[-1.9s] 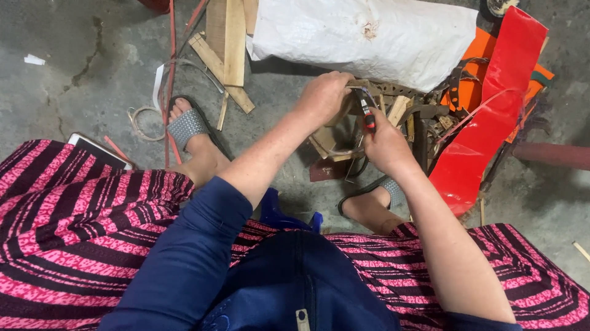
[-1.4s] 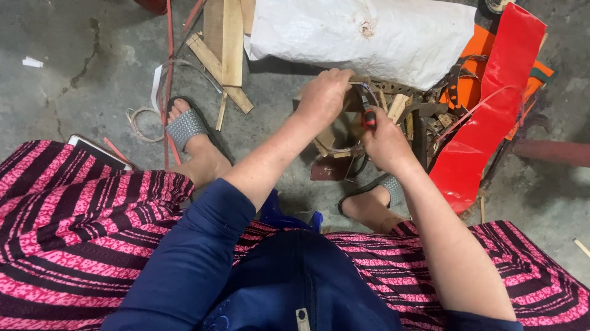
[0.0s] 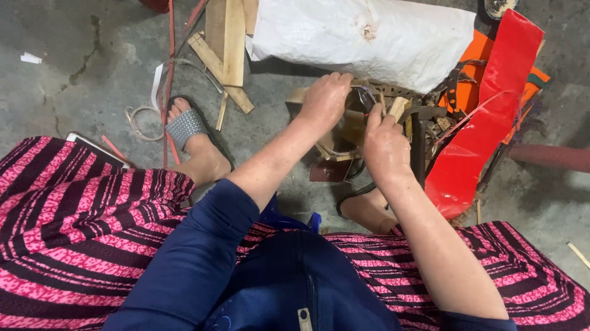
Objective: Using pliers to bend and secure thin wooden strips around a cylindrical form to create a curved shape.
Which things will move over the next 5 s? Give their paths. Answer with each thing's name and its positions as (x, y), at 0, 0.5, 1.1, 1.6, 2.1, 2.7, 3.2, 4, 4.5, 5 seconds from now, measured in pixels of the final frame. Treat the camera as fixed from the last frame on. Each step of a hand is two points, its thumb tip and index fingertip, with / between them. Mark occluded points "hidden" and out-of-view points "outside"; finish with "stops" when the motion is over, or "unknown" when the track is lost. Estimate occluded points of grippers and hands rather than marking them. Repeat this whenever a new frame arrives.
red-handled pliers: (369, 109) (361, 129) (371, 108) (361, 128) (367, 118) (368, 117) (356, 128) (357, 126) (366, 113) (364, 115)
right hand: (377, 126)/(381, 106) (357, 134)/(354, 123) (380, 129)/(382, 108) (356, 134)/(355, 121) (367, 138)/(368, 115) (370, 143)/(375, 114) (352, 134)/(349, 124) (352, 132)/(350, 121) (370, 130)/(377, 109) (365, 139)/(368, 114)

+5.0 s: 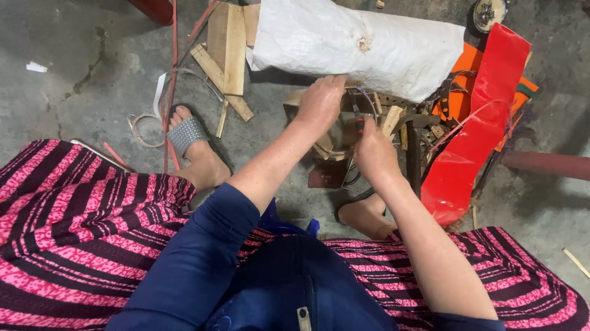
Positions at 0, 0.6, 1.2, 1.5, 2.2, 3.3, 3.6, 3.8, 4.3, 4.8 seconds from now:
red-handled pliers: (360, 121) (355, 125) (418, 101) (475, 70) (495, 37) (420, 96) (393, 117) stops
cylinder of wooden slats with hoop: (336, 122) (336, 107) (337, 95) (334, 96) (337, 96) (337, 108) (350, 102) (356, 95) (359, 48) (322, 33)
loose wooden slat: hidden hidden hidden hidden hidden (306, 91) (273, 76) (273, 88) (266, 73) (266, 73)
left hand: (344, 94)/(340, 87) (329, 80)/(326, 75) (320, 69)/(322, 61) (321, 69)/(322, 62) (322, 71)/(325, 59) (307, 75)/(318, 63) (256, 50)/(258, 42) (265, 53)/(263, 40) (387, 63)/(386, 40) (339, 52)/(352, 25)
right hand: (362, 145)/(364, 120) (357, 146)/(357, 126) (409, 108)/(409, 98) (466, 71)/(469, 65) (487, 44)/(492, 35) (348, 82)/(350, 69) (377, 81)/(378, 66) (382, 74)/(385, 55) (400, 46)/(417, 34) (370, 61)/(367, 38)

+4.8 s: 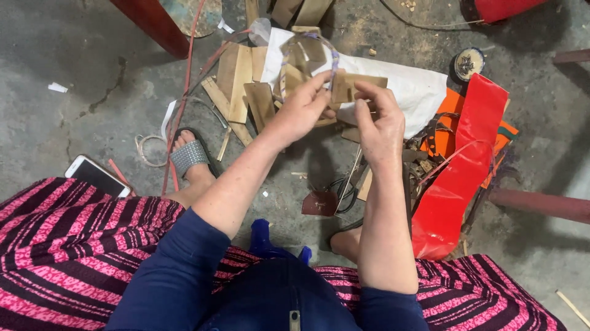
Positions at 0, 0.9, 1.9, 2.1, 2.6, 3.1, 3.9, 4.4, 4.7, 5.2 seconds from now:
cylinder of wooden slats with hoop: (315, 75) (321, 84) (319, 112) (324, 101) (323, 115) (321, 112) (320, 117) (321, 124) (320, 127) (320, 134)
left hand: (331, 92)/(342, 70) (340, 123)/(349, 100) (326, 94)/(341, 82) (312, 74)/(318, 66) (302, 123)/(316, 91) (311, 117)/(324, 86) (314, 105)/(324, 84) (318, 109)/(319, 93) (320, 112)/(317, 97) (318, 112)/(319, 102)
right hand: (357, 102)/(354, 82) (373, 93)/(370, 86) (355, 108)/(349, 98) (353, 100)/(349, 85) (307, 120)/(307, 105) (325, 117)/(318, 109) (350, 99)/(342, 83) (335, 101)/(346, 81) (327, 105)/(340, 85) (340, 99)/(348, 91)

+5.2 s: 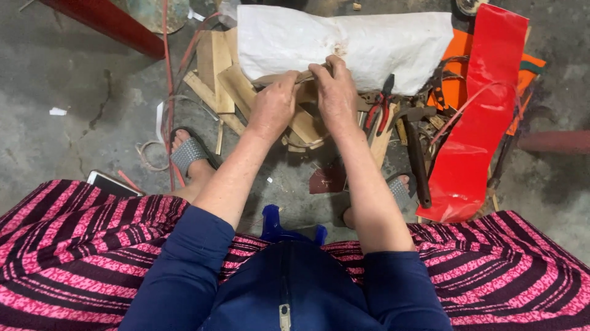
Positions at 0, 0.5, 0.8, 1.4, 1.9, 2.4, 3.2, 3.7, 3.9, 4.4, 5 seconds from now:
red-handled pliers: (381, 105) (386, 102) (383, 100) (364, 73) (299, 111) (299, 107) (294, 105) (291, 102) (287, 102) (289, 100) (293, 99)
cylinder of wooden slats with hoop: (304, 109) (309, 103) (304, 102) (304, 91) (306, 88) (305, 90) (301, 85) (300, 84) (300, 84) (298, 85) (299, 89)
left hand: (298, 86)/(298, 74) (293, 77)/(292, 66) (292, 79)/(290, 68) (289, 64)/(287, 56) (292, 66)/(289, 57) (292, 67)/(289, 58) (285, 66)/(282, 56) stops
right hand: (313, 66)/(325, 56) (370, 112)/(380, 113) (369, 112)/(382, 111) (380, 71)/(365, 71) (311, 104)/(315, 125) (308, 98)/(311, 120) (303, 97)/(306, 118) (301, 94)/(304, 116) (295, 96)/(299, 116) (296, 93)/(290, 107) (295, 98)/(293, 114)

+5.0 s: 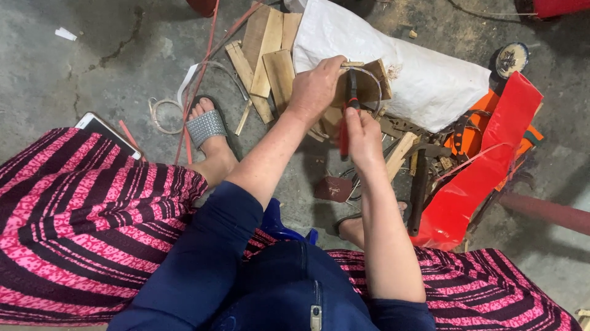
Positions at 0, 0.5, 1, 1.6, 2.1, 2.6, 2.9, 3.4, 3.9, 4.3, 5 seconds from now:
cylinder of wooden slats with hoop: (350, 99) (349, 102) (348, 104) (347, 104) (346, 106) (346, 107) (347, 108) stops
left hand: (348, 72)/(344, 59) (347, 74)/(345, 62) (346, 75)/(345, 64) (347, 73)/(346, 65) (346, 75)/(346, 67) (349, 78)/(350, 69) (349, 79)/(350, 70) (345, 79)/(341, 76) (344, 80)/(343, 74) (346, 81)/(341, 81) (346, 80)/(340, 81)
right hand: (351, 109)/(341, 123) (349, 115)/(351, 128) (353, 113)/(337, 127) (358, 111)/(355, 133) (345, 121)/(350, 132) (346, 117)/(336, 136) (347, 122)/(355, 133) (345, 123)/(352, 134) (359, 116)/(348, 134) (346, 126)/(353, 136) (348, 125)/(358, 134)

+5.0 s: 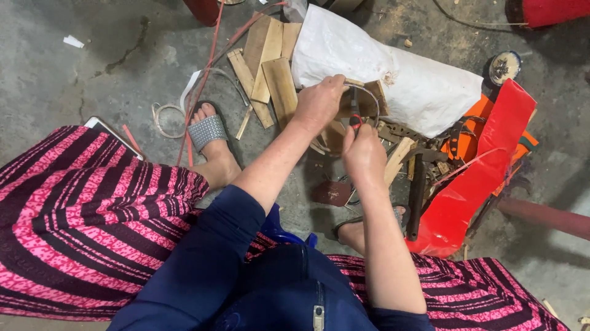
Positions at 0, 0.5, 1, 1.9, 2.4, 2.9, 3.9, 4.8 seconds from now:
red-handled pliers: (356, 120) (349, 126) (349, 127) (350, 130) (354, 123) (350, 128) (354, 122) (449, 119)
right hand: (347, 130)/(357, 139) (355, 123)/(344, 133) (357, 123)/(351, 140) (362, 124)/(354, 141) (346, 134)/(356, 142) (347, 128)/(345, 145) (347, 132)/(357, 139) (459, 113)/(449, 124)

